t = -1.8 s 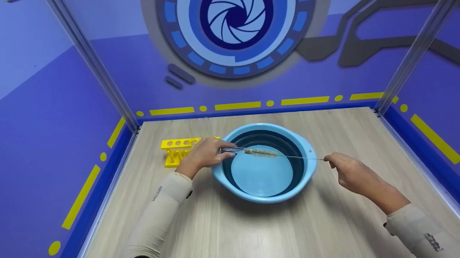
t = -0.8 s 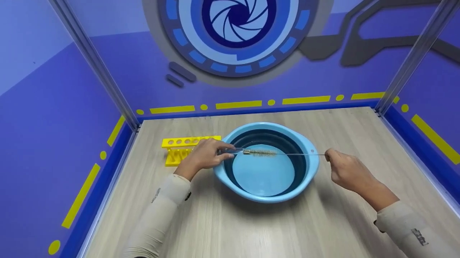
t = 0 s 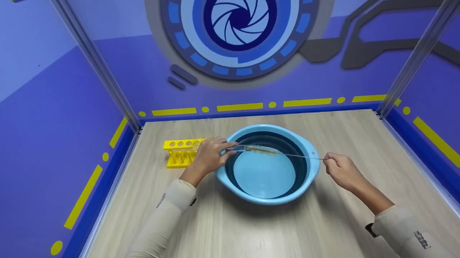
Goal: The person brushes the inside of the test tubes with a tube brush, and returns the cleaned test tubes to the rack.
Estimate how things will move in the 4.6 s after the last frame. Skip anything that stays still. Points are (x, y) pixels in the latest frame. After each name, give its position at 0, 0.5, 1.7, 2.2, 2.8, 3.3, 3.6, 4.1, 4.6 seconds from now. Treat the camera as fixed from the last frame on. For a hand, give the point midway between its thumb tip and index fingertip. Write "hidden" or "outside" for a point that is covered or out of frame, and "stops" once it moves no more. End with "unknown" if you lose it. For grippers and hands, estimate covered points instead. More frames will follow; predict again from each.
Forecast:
clear glass test tube: (223, 148) (227, 149) (241, 158) (241, 156) (246, 157) (244, 156) stops
wire-handled tube brush: (287, 154) (280, 156) (265, 161) (257, 158) (255, 159) stops
left hand: (240, 150) (244, 151) (257, 161) (258, 159) (263, 162) (261, 160) stops
right hand: (328, 167) (321, 168) (308, 171) (299, 169) (292, 170) (288, 168) (294, 168) (292, 169) (291, 174)

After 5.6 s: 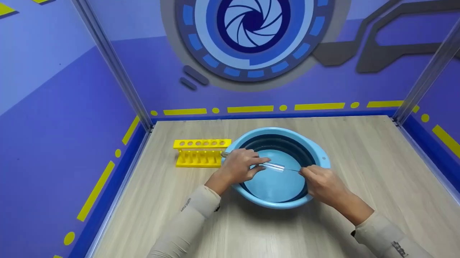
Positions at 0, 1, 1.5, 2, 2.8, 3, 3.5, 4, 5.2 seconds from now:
wire-handled tube brush: (262, 164) (263, 161) (263, 162) (266, 164) (270, 166) (271, 167) (269, 167) (273, 167) (279, 167)
left hand: (271, 167) (270, 161) (268, 165) (270, 165) (268, 167) (268, 168) (263, 169) (261, 168) (256, 163)
right hand: (303, 175) (301, 180) (302, 176) (309, 177) (312, 180) (313, 180) (312, 178) (316, 177) (321, 178)

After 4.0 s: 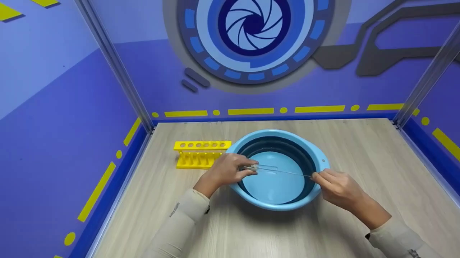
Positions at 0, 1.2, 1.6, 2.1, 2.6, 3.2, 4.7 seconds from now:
clear glass test tube: (248, 166) (244, 163) (243, 161) (243, 161) (244, 164) (242, 163) (236, 156)
wire-handled tube brush: (272, 169) (279, 170) (283, 169) (289, 170) (292, 171) (295, 169) (302, 167)
left hand: (261, 170) (256, 165) (255, 165) (253, 163) (249, 167) (250, 166) (246, 158)
right hand: (315, 180) (321, 181) (325, 184) (335, 186) (340, 179) (344, 179) (351, 182)

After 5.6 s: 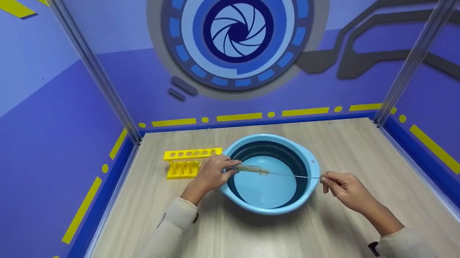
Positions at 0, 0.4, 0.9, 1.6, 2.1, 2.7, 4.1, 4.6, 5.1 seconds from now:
clear glass test tube: (233, 166) (232, 168) (237, 171) (246, 172) (250, 170) (249, 169) (245, 169) stops
wire-handled tube brush: (279, 174) (274, 174) (267, 176) (256, 173) stops
left hand: (242, 169) (243, 171) (250, 174) (258, 174) (264, 172) (263, 172) (257, 173) stops
right hand: (323, 185) (317, 185) (309, 187) (296, 184) (299, 182) (295, 185) stops

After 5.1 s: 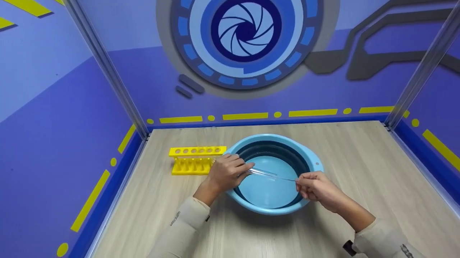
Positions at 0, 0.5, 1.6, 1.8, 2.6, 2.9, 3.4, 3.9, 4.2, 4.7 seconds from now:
clear glass test tube: (247, 169) (247, 170) (239, 172) (239, 173) (238, 172) stops
wire-handled tube brush: (259, 173) (258, 173) (272, 178) (273, 178) (281, 178) (285, 178) (289, 178) (292, 178) (296, 177) (300, 175)
left hand: (257, 171) (257, 173) (248, 174) (249, 175) (249, 177) (250, 175) (248, 174) stops
right hand: (298, 188) (300, 187) (316, 188) (316, 189) (326, 186) (332, 188) (339, 187) (344, 187) (347, 185) (352, 183)

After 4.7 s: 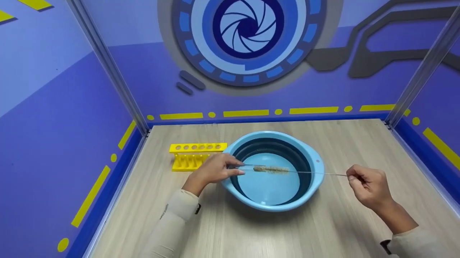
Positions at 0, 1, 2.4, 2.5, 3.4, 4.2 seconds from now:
clear glass test tube: (236, 167) (234, 166) (243, 161) (243, 160) (239, 164) (253, 169)
wire-handled tube brush: (301, 172) (299, 170) (298, 170) (296, 170) (277, 168) (263, 171)
left hand: (246, 173) (244, 172) (254, 164) (254, 164) (251, 168) (266, 173)
right hand: (352, 181) (349, 178) (346, 185) (342, 184) (321, 179) (305, 185)

